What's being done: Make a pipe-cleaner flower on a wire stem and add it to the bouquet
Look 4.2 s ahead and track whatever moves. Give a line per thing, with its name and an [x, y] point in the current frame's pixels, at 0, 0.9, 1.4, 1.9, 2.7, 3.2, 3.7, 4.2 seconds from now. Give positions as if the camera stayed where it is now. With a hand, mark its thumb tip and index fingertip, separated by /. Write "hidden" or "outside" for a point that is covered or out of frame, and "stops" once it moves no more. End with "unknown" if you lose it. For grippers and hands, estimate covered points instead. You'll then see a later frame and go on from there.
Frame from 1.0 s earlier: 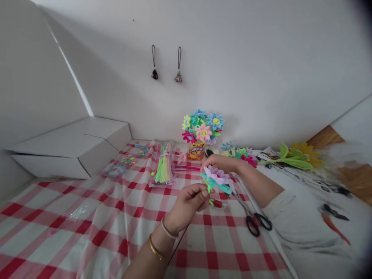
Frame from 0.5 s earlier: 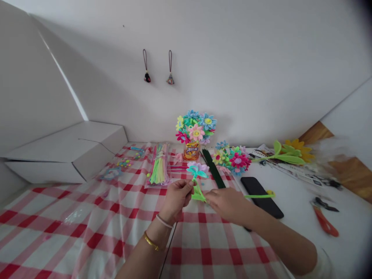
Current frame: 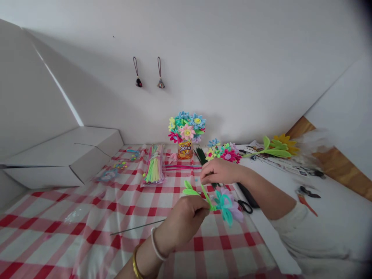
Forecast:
lilac pipe-cleaner flower on wire stem: [226, 205] [222, 202] [207, 188] [213, 187] [208, 173] [218, 207] [218, 180] [211, 167]
light green pipe cleaner: [205, 191] [203, 183] [193, 208] [198, 194] [199, 182] [204, 194] [207, 188] [192, 166]
left hand: [206, 208]/[208, 219] [199, 201]/[204, 207] [190, 190]/[193, 194] [191, 190]/[196, 195] [193, 185]/[194, 189] [199, 199]/[201, 204] [205, 193]/[202, 198] [204, 182]/[203, 190]
right hand: [203, 183]/[202, 186] [204, 175]/[202, 179] [206, 223]/[198, 222] [202, 193]/[200, 200] [206, 190]/[208, 198] [209, 189]/[207, 194] [209, 184]/[209, 186] [205, 185]/[201, 185]

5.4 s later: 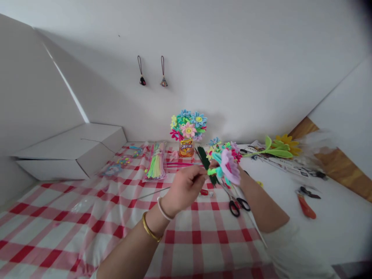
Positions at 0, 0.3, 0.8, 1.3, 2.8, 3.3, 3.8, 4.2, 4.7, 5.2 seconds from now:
lilac pipe-cleaner flower on wire stem: [226, 167] [217, 159] [218, 158] [203, 147] [184, 159] [185, 159] [188, 161] [190, 162] [187, 160] [187, 160]
light green pipe cleaner: [200, 174] [203, 178] [209, 167] [203, 158] [187, 173] [201, 208] [204, 201] [207, 205] [203, 193] [211, 192]
left hand: [204, 178]/[208, 181] [200, 170]/[201, 173] [207, 174]/[206, 178] [199, 160]/[202, 155] [190, 164]/[188, 166] [188, 167]/[188, 168] [191, 170]/[191, 171] [193, 172]/[192, 173] [190, 169]/[188, 171] [192, 167]/[190, 171]

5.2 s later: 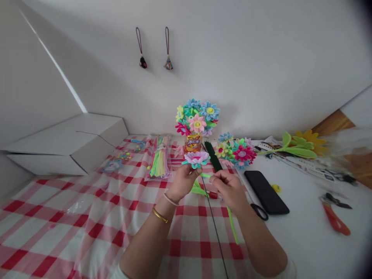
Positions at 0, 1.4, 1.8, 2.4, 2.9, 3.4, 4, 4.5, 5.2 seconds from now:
light green pipe cleaner: [227, 203] [207, 223] [223, 195] [201, 185] [205, 192] [203, 204] [221, 190] [203, 182] [204, 178]
left hand: [202, 170]/[200, 174] [204, 176]/[202, 178] [205, 174]/[203, 174] [205, 170]/[204, 173] [208, 180]/[204, 178] [205, 180]/[202, 177] [204, 174]/[200, 173] [204, 172]/[203, 175] [207, 179]/[203, 178]
right hand: [211, 177]/[213, 184] [196, 195]/[197, 200] [209, 178]/[210, 181] [203, 190]/[201, 192] [198, 195]/[198, 196] [201, 189]/[198, 188] [210, 177]/[210, 180] [206, 187]/[204, 194] [207, 187]/[209, 198]

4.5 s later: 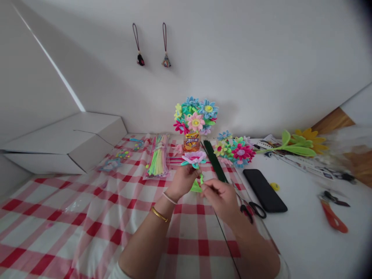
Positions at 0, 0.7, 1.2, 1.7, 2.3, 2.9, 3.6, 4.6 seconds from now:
lilac pipe-cleaner flower on wire stem: [194, 160] [196, 161] [195, 161] [193, 161] [193, 160] [191, 159] [184, 154] [182, 161]
light green pipe cleaner: [201, 181] [202, 177] [216, 204] [221, 187] [198, 182] [200, 183] [204, 168] [205, 203]
green pipe-cleaner leaf: [195, 189] [195, 189] [195, 189] [195, 189] [195, 189] [195, 189] [195, 189] [203, 177]
left hand: [202, 171]/[201, 174] [205, 177]/[200, 177] [204, 176]/[202, 177] [203, 172]/[201, 174] [202, 177]/[202, 173] [203, 176]/[200, 173] [198, 168]/[196, 171] [186, 177]/[184, 176]
right hand: [204, 186]/[202, 192] [205, 185]/[207, 197] [203, 186]/[201, 191] [213, 176]/[212, 183] [199, 193]/[198, 199] [203, 183]/[197, 185] [214, 171]/[208, 168] [203, 175]/[203, 178]

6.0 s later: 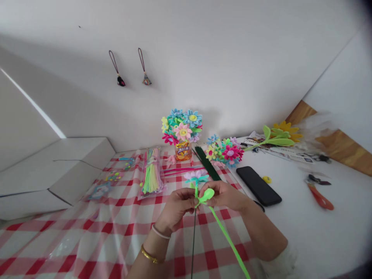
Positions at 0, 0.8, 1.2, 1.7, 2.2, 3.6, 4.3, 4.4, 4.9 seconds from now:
lilac pipe-cleaner flower on wire stem: [196, 179] [193, 175] [194, 174] [192, 172] [192, 171] [194, 167] [185, 162] [189, 164] [241, 222]
light green pipe cleaner: [226, 234] [224, 222] [220, 226] [221, 222] [219, 222] [219, 216] [208, 213] [216, 224] [231, 212]
green pipe-cleaner leaf: [208, 195] [201, 182] [203, 182] [206, 184] [204, 183] [206, 186] [195, 179] [197, 181] [219, 219]
left hand: [201, 200]/[201, 195] [198, 195]/[199, 188] [202, 196]/[200, 188] [198, 192]/[194, 187] [197, 192]/[192, 184] [196, 191]/[197, 196] [187, 187]/[190, 192] [190, 188]/[193, 195] [206, 219]/[210, 232]
right hand: [206, 202]/[202, 197] [198, 188]/[199, 192] [198, 184]/[202, 191] [198, 190]/[201, 188] [195, 191]/[195, 192] [201, 189]/[202, 187] [204, 201]/[201, 192] [209, 219]/[200, 219] [218, 212]/[200, 220]

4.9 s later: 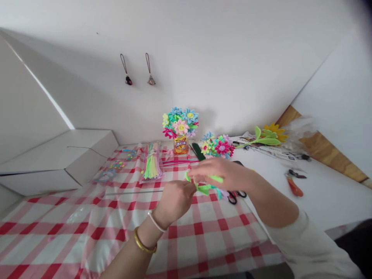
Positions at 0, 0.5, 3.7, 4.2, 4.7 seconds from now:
lilac pipe-cleaner flower on wire stem: [220, 191] [210, 158] [236, 199] [211, 167] [213, 157]
light green pipe cleaner: [209, 177] [203, 186] [201, 180] [190, 189] [191, 179]
green pipe-cleaner leaf: [204, 190] [201, 173] [217, 189] [196, 163] [194, 153]
left hand: [194, 190]/[196, 199] [186, 178]/[191, 179] [196, 197]/[203, 201] [185, 176]/[188, 178] [185, 178]/[188, 177]
right hand: [200, 178]/[188, 183] [197, 185]/[196, 191] [195, 171]/[198, 176] [194, 201]/[196, 207] [197, 178]/[200, 185]

